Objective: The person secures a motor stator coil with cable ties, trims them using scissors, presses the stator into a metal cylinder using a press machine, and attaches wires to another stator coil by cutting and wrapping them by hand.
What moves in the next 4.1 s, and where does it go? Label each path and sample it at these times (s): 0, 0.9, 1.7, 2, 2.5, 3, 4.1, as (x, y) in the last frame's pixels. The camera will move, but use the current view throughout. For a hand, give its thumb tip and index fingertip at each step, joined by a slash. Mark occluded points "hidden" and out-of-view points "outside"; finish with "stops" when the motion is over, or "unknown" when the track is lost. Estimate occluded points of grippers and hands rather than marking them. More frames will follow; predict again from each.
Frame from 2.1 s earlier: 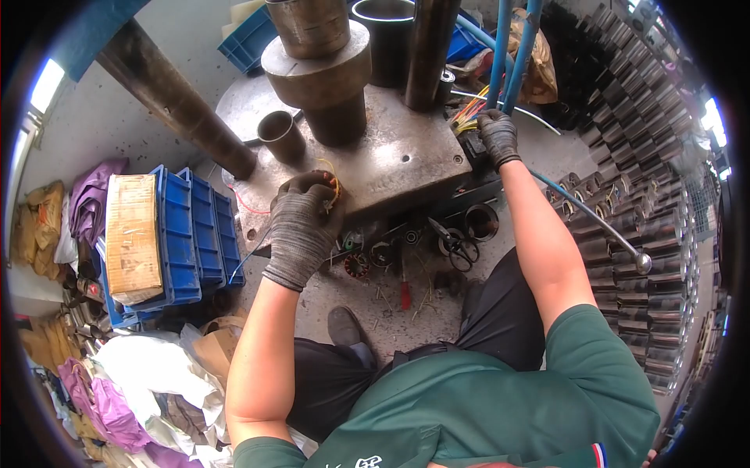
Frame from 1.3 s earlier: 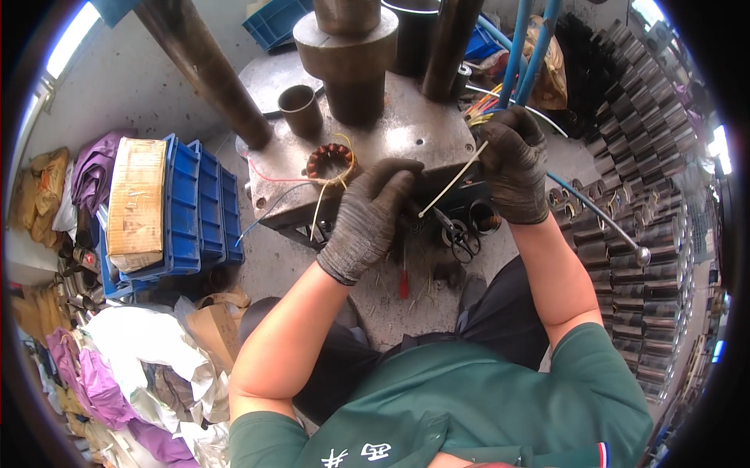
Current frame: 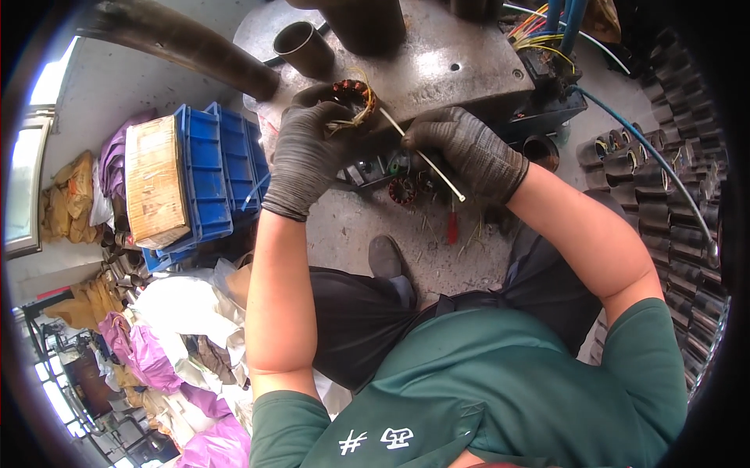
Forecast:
white cable tie: (422, 154) (421, 148) (423, 149) (412, 152) (392, 131) (379, 116) (378, 111)
left hand: (352, 130)/(350, 111) (358, 123)/(354, 111) (344, 117)/(351, 109) (349, 114)/(352, 110) (350, 102)/(352, 94) (357, 109)/(361, 99) (372, 116)/(372, 99)
right hand: (410, 138)/(403, 145) (393, 125)/(394, 141) (392, 129)/(391, 136) (376, 124)/(381, 137) (405, 136)/(384, 127) (383, 124)/(372, 126) (385, 111)/(378, 122)

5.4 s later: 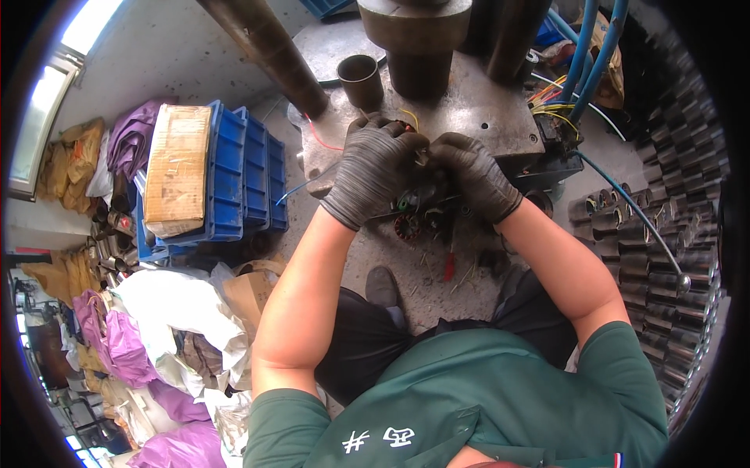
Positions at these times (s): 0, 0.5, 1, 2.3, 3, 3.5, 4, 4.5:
copper-wound stator with lead wires: (398, 132) (397, 131) (400, 130) (398, 139) (399, 138) (394, 131) (354, 119) (389, 204)
white cable tie: (422, 150) (423, 152) (423, 154) (421, 154) (425, 158) (428, 146) (440, 168) (453, 195)
left hand: (426, 171)/(423, 140) (424, 163)/(421, 147) (418, 163)/(417, 146) (405, 156)/(400, 147) (411, 155)/(407, 150) (376, 114)/(364, 100) (355, 128)/(352, 123) (392, 205)/(389, 194)
right hand: (432, 144)/(424, 157) (431, 155)/(424, 159) (439, 155)/(435, 165) (433, 162)/(421, 160) (429, 164)/(420, 156) (531, 227)/(524, 221) (506, 229)/(506, 207) (503, 229)/(504, 210)

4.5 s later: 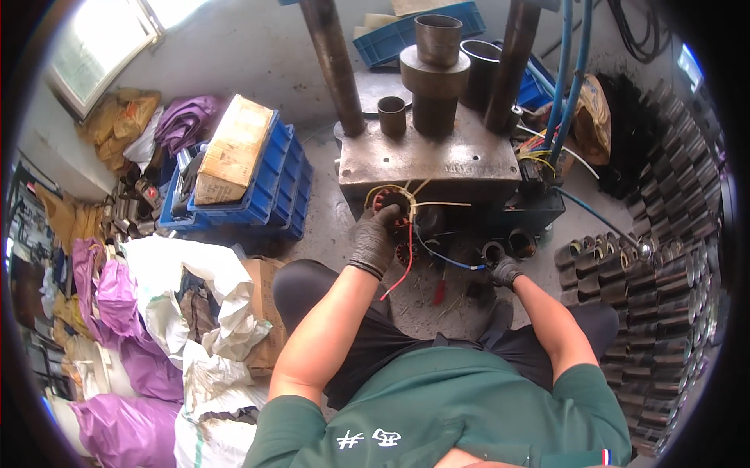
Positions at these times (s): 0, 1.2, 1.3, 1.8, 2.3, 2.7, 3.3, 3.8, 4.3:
copper-wound stator with lead wires: (391, 206) (432, 228) (433, 229) (438, 231) (437, 234) (437, 236) (436, 237) (437, 240) (436, 234)
white cable tie: (441, 204) (468, 226) (474, 226) (475, 233) hidden hidden hidden hidden hidden
black scissors: (492, 264) (474, 258) (475, 259) (477, 263) (479, 268) (476, 266) (478, 268) (479, 260) (497, 251)
left hand: (394, 205)/(392, 199) (437, 234)/(434, 219) (439, 236)/(437, 219) (444, 238)/(441, 220) (443, 240)/(440, 222) (443, 243)/(439, 227) (443, 243)/(438, 229) (445, 244)/(437, 232) (434, 235)/(429, 221)
right hand: (488, 264)/(490, 249) (455, 281)/(456, 272) (456, 282)/(456, 272) (456, 282)/(455, 275) (456, 286)/(455, 279) (456, 286)/(456, 274) (458, 288)/(455, 276) (460, 283)/(459, 276) (487, 266)/(491, 259)

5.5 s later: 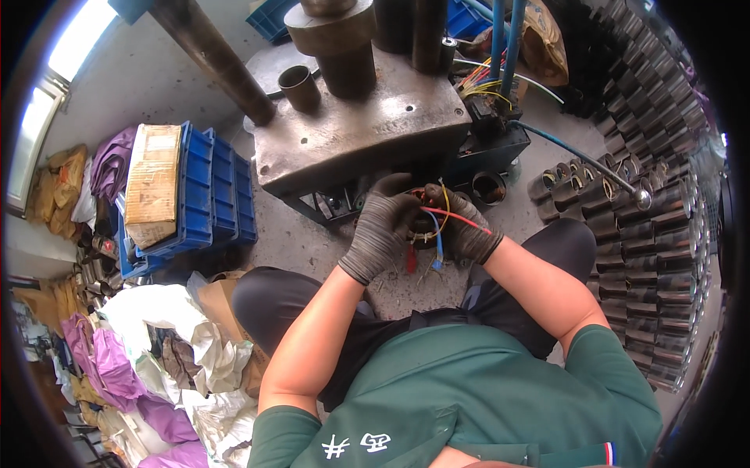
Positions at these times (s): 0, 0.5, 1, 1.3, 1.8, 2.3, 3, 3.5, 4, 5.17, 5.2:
copper-wound stator with lead wires: (423, 212) (423, 216) (425, 210) (433, 197) (431, 198) (435, 196) (432, 175) (440, 158) (440, 161) outside outside
left hand: (411, 200)/(415, 188) (417, 213)/(409, 197) (413, 210)/(406, 190) (431, 222)/(424, 208) (418, 204)/(401, 186) (430, 225)/(435, 199) (425, 210)/(438, 184) (422, 194)/(454, 170) (428, 197)/(441, 169) outside outside
right hand: (433, 187)/(413, 194) (425, 224)/(408, 194) (425, 213)/(415, 195) (432, 197)/(423, 181) (433, 205)/(423, 181) (441, 192)/(429, 179) (451, 169)/(427, 155) (455, 139)/(431, 142) (467, 130)/(432, 136) (447, 127)/(406, 134) (446, 126)/(404, 134)

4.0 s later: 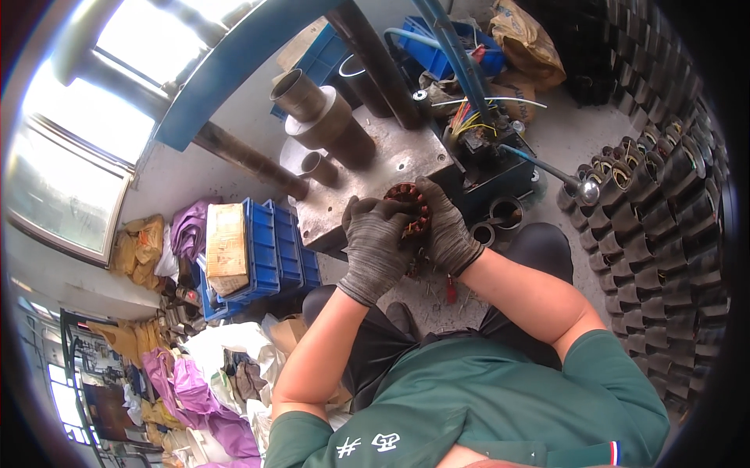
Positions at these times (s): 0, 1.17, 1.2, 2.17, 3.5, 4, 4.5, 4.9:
copper-wound stator with lead wires: (407, 211) (263, 83) (256, 84) (285, 84) hidden hidden hidden hidden
shiny metal cylinder: hidden hidden hidden hidden hidden hidden (346, 443) (370, 374)
thin glossy wrapper: hidden hidden hidden hidden hidden hidden (334, 445) (355, 375)
left hand: (407, 239)/(410, 216) (289, 77)/(273, 77) (285, 79)/(268, 77) (294, 90)/(279, 83) (343, 407)/(341, 405) (298, 441)/(293, 443) (322, 446)/(317, 439) (352, 379)/(346, 369)
right hand: (419, 181)/(397, 193) (412, 181)/(385, 194) (410, 181)/(384, 195) (409, 196)/(395, 206) unknown

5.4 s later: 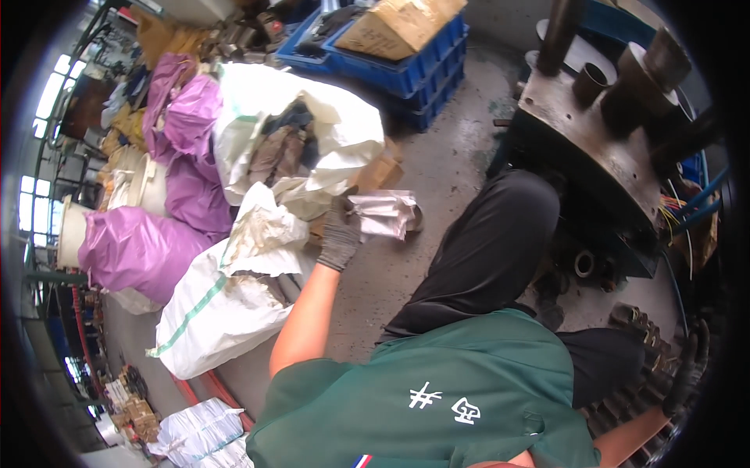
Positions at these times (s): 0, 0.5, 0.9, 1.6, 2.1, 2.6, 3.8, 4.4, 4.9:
shiny metal cylinder: (409, 219) (411, 219) (411, 219) hidden hidden (483, 30) hidden hidden hidden
thin glossy wrapper: (381, 214) (310, 149) hidden hidden hidden hidden hidden hidden hidden
blue press lever with ball knob: (679, 304) (679, 304) (679, 304) (679, 304) (679, 304) (701, 271) (686, 295) (664, 293) (647, 315)
left hand: (348, 213)/(348, 203) (311, 127)/(315, 129) (277, 121)/(273, 118) (314, 202)/(304, 193) (399, 203)/(395, 200) (465, 34)/(474, 26) unknown

